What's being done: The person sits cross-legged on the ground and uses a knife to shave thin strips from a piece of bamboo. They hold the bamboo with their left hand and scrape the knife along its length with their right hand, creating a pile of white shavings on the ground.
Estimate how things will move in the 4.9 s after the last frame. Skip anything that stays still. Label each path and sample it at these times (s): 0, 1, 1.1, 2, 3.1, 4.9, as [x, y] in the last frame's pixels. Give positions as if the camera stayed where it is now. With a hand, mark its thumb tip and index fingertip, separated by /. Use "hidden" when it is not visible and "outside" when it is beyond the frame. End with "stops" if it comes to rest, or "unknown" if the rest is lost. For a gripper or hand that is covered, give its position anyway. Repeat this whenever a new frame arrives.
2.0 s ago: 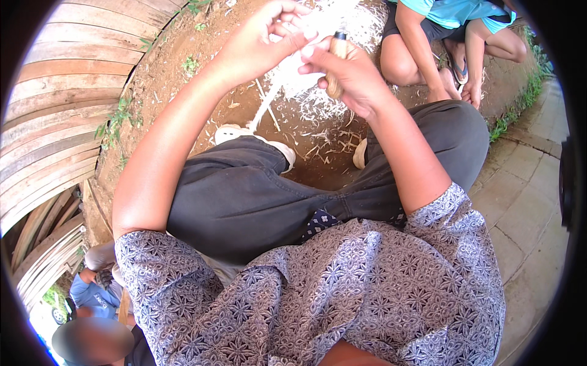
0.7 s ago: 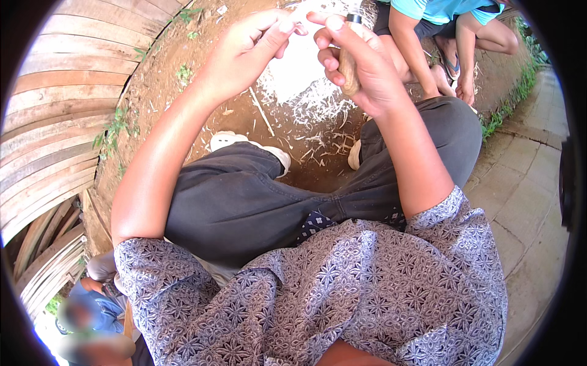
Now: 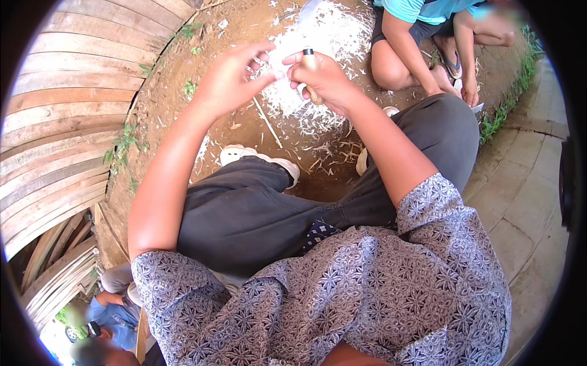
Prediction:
knife with wooden handle: [308, 53] [305, 67] [300, 82] [307, 85] [307, 61] [301, 83]
thin bamboo strip: [276, 69] [258, 68] [263, 65] hidden hidden hidden
left hand: [274, 71]/[276, 58] [254, 70]/[250, 69] [260, 66]/[254, 64] [268, 74]/[272, 70] [265, 75]/[268, 69] [263, 78]/[269, 70]
right hand: [290, 73]/[283, 67] [302, 87]/[300, 82] [307, 97]/[305, 83] [310, 98]/[303, 72] [310, 84]/[308, 52] [309, 99]/[298, 76]

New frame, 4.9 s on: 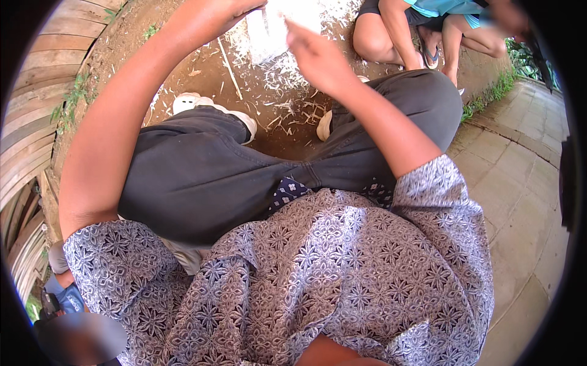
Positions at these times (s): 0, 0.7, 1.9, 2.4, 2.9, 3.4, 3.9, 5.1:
knife with wooden handle: [286, 25] hidden outside [274, 3] [290, 41] hidden hidden [283, 3]
thin bamboo strip: hidden [257, 19] outside [259, 1] [266, 9] [263, 10] [265, 6] [258, 3]
left hand: [246, 11]/[256, 4] [250, 14]/[256, 8] [245, 1]/outside outside outside outside outside [249, 5]/[249, 1]
right hand: [291, 42]/[284, 18] [293, 27]/[286, 10] [281, 20]/[275, 9] [279, 18]/[278, 16] [287, 36]/[289, 36] [289, 14]/[287, 6] [289, 18]/[288, 15] [289, 22]/[280, 4]

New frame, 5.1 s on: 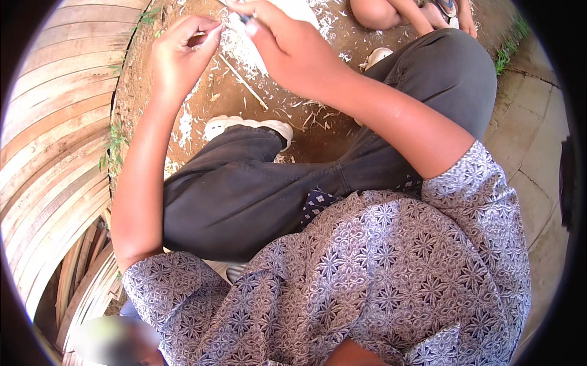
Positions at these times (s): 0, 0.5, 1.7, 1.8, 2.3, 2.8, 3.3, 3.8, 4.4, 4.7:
knife with wooden handle: [243, 17] [273, 22] [258, 34] [256, 30] [263, 32] [258, 35] [254, 42] [246, 39] [246, 25] [260, 33]
thin bamboo strip: [226, 25] [224, 31] [226, 27] [226, 24] [229, 21] [226, 33] [222, 31] [212, 19] [225, 21] [225, 20]
left hand: [218, 30]/[217, 27] [220, 34]/[219, 30] [214, 17]/[209, 16] [214, 18]/[209, 18] [219, 19]/[215, 19] [216, 15]/[212, 15] [212, 21]/[206, 22] [207, 24]/[204, 21] [217, 19]/[208, 21] [215, 19]/[208, 21]
right hand: [259, 35]/[244, 19] [278, 34]/[269, 19] [264, 40]/[256, 19] [263, 37]/[254, 16] [266, 39]/[255, 25] [264, 45]/[258, 32] [259, 52]/[251, 36] [252, 48]/[243, 34] [258, 43]/[248, 29] [262, 42]/[256, 25]

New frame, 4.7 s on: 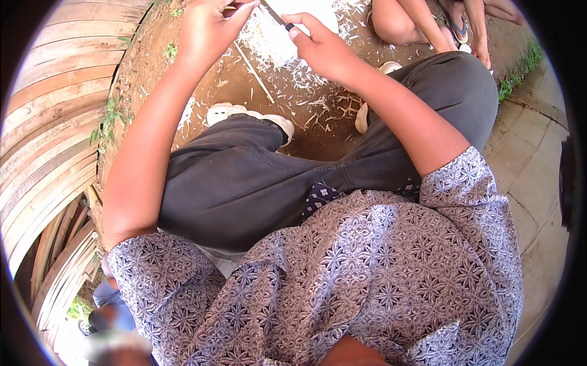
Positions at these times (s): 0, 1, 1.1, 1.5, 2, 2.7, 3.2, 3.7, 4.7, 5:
knife with wooden handle: [287, 26] [287, 23] [286, 21] [288, 22] [290, 25] [287, 22] [288, 22] [288, 20] [289, 7] [284, 16]

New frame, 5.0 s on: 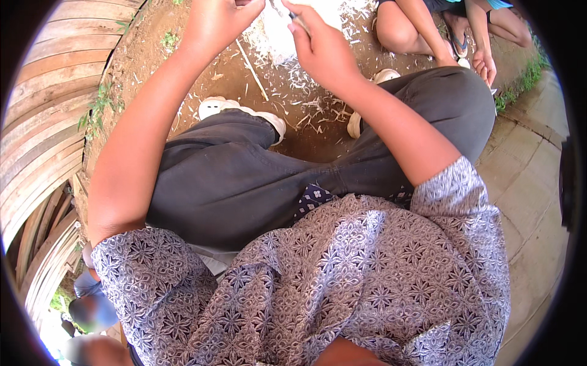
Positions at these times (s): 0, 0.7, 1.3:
knife with wooden handle: [292, 15] [314, 40] [297, 7]
thin bamboo strip: [270, 5] [271, 1] outside
right hand: [294, 29]/[287, 10] [303, 42]/[299, 28] [295, 24]/[293, 3]

